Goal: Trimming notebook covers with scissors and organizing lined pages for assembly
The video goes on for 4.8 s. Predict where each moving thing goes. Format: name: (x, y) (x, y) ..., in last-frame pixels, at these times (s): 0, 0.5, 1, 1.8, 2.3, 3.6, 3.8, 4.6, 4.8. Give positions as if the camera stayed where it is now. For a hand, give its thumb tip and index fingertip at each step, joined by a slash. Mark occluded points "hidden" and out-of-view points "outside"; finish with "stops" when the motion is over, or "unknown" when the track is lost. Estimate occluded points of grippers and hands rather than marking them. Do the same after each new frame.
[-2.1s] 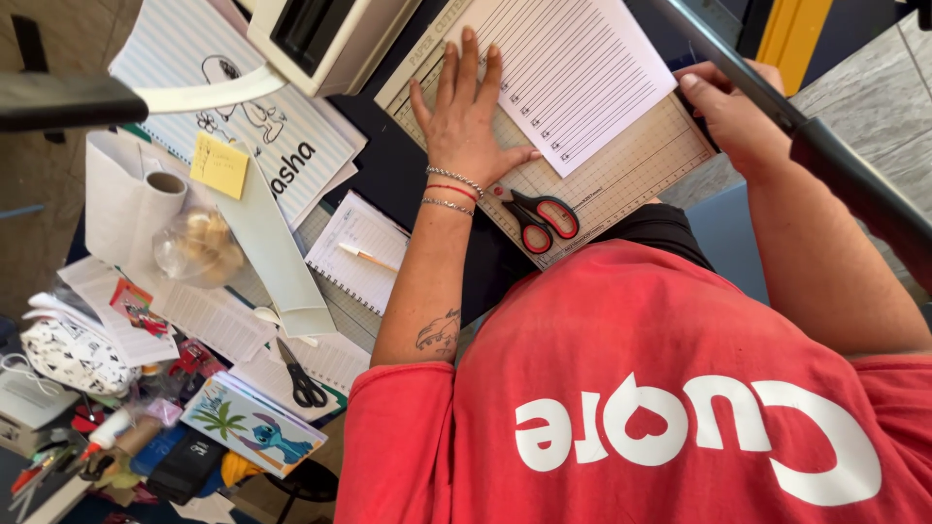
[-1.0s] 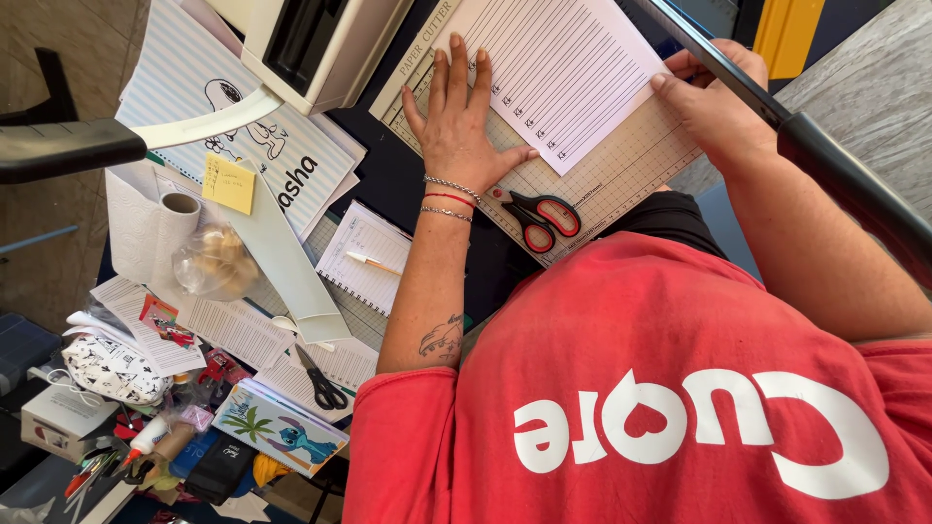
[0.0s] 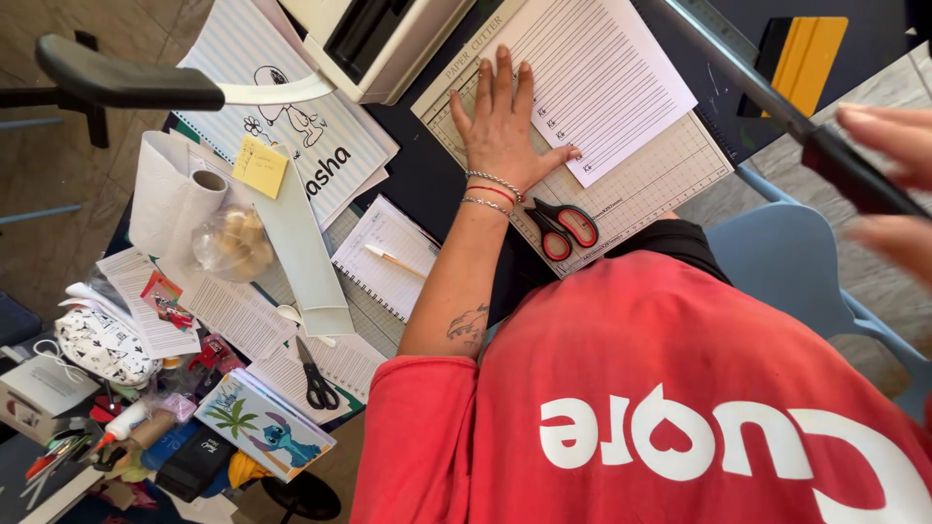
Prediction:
paper cutter blade arm with black handle: (779, 111) (737, 102) (707, 111) (702, 120) (703, 120) (699, 115) (725, 110) (672, 96) (667, 92)
right hand: (855, 224)/(855, 116) (801, 204)/(815, 126) (762, 214)/(776, 156) (753, 209)/(764, 160) (760, 218)/(774, 163) (752, 203)/(759, 151) (800, 215)/(807, 158) (758, 248)/(741, 180) (755, 245)/(735, 182)

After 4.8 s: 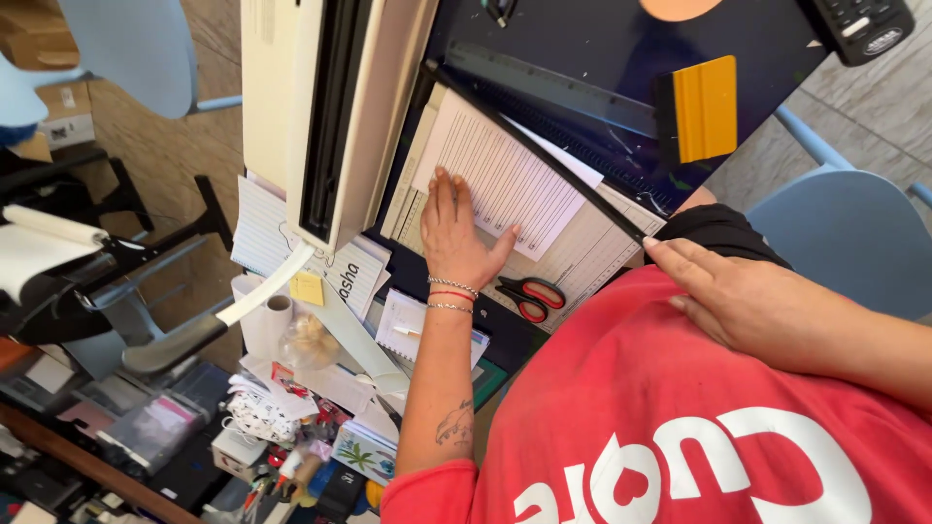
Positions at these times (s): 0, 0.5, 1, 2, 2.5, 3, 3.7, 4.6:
paper cutter blade arm with black handle: (568, 175) (566, 172) (561, 166) (620, 152) (633, 139) (647, 129) (652, 134) (612, 130)
left hand: (518, 227)/(458, 175) (553, 203)/(475, 147) (554, 200)/(481, 143) (599, 176)/(527, 134) (605, 174)/(529, 130) (603, 179)/(527, 130) (604, 182)/(530, 133) (582, 175)/(523, 126)
right hand: (676, 307)/(651, 245) (681, 299)/(649, 238) (684, 289)/(646, 229) (682, 258)/(658, 204) (689, 246)/(684, 212) (698, 239)/(697, 195) (697, 235)/(697, 185) (685, 237)/(678, 182)

